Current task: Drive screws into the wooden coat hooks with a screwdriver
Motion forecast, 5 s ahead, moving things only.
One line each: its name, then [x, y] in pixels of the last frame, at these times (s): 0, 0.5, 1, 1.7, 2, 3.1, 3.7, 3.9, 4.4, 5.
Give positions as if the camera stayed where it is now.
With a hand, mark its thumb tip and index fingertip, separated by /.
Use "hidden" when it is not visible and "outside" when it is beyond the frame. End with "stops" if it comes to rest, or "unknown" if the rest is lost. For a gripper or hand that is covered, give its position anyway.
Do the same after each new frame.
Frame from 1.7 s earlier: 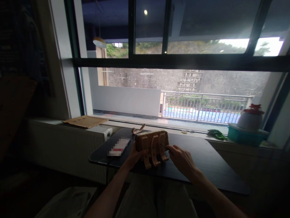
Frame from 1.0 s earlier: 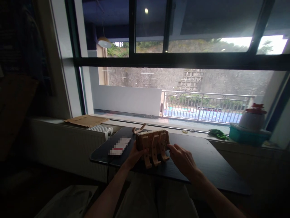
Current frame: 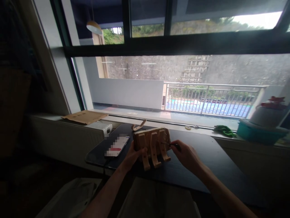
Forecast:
wooden block with three coat hooks: [152, 146] [153, 145] [153, 143] [158, 145] [158, 146] stops
black-handled screwdriver: [172, 144] [165, 135] [162, 131] [158, 131] [156, 130] stops
left hand: [146, 148]/[142, 140] [141, 141]/[138, 143] [145, 127]/[144, 125] [153, 138]/[154, 132] [153, 143]/[154, 138] stops
right hand: [173, 146]/[172, 145] [166, 134]/[166, 136] [164, 129]/[166, 132] [162, 130]/[161, 132] [159, 129]/[158, 131] [156, 126]/[159, 128] stops

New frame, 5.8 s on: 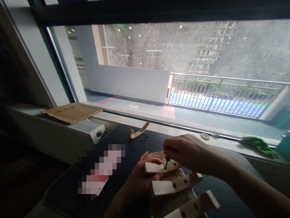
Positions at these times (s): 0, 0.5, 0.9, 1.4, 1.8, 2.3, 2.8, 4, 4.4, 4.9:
wooden block with three coat hooks: [173, 188] [174, 191] [173, 188] [170, 182] [168, 180] [168, 181] [169, 182] [169, 183] stops
black-handled screwdriver: [168, 159] [168, 157] [168, 158] [168, 156] [170, 152] stops
right hand: [168, 150]/[174, 157] [166, 143]/[168, 147] [167, 145]/[170, 149] [166, 145]/[171, 151] [174, 147]/[169, 147] [171, 150]/[168, 149] [170, 148]/[173, 153] [168, 150]/[173, 157] [168, 147]/[170, 152] [168, 147]/[170, 152]

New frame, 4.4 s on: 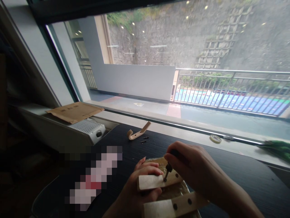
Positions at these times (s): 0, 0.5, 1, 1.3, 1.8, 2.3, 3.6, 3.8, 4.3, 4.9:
right hand: [167, 157]/[171, 163] [168, 157]/[171, 163] [169, 163]/[166, 164] [170, 160]/[172, 164] [172, 164]/[171, 170] [172, 160]/[168, 157] [172, 154]/[177, 162] [172, 163]/[168, 159] [171, 160]/[172, 161] [174, 159]/[175, 161]

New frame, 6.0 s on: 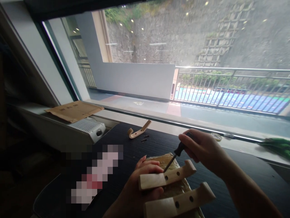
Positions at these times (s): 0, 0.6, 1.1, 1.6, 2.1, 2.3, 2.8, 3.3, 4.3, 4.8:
wooden block with three coat hooks: [172, 201] [170, 195] [171, 194] [170, 194] [172, 195] [172, 195] [172, 197] [172, 199] [173, 201] [173, 202]
black-handled screwdriver: [179, 151] [173, 152] [181, 154] [176, 160] [173, 162] [172, 162] [173, 163] [172, 164] [172, 168] [173, 166]
right hand: [177, 136]/[182, 146] [174, 139]/[178, 150] [180, 140]/[182, 148] [175, 149]/[178, 155] [175, 159]/[167, 149] [175, 161]/[168, 153] [174, 157]/[170, 153] [172, 157]/[176, 163] [173, 162]/[172, 168] [172, 159]/[170, 159]

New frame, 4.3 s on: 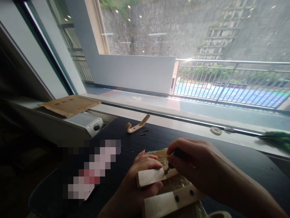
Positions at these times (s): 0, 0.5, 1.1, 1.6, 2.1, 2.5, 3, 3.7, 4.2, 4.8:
right hand: [172, 157]/[171, 164] [172, 154]/[170, 154] [172, 151]/[173, 153] [171, 147]/[175, 154] [174, 151]/[175, 159] [172, 151]/[172, 153] [169, 152]/[173, 157] [169, 151]/[176, 156] [172, 153]/[171, 158] [173, 155]/[165, 153]

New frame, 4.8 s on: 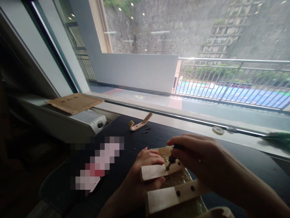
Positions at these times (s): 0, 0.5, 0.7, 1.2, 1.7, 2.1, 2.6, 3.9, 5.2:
right hand: [176, 151]/[168, 149] [173, 147]/[172, 146] [177, 153]/[168, 149] [174, 148]/[174, 152] [172, 147]/[170, 152] [176, 143]/[171, 144] [175, 141]/[177, 147] [178, 148]/[175, 153] [175, 150]/[170, 151]

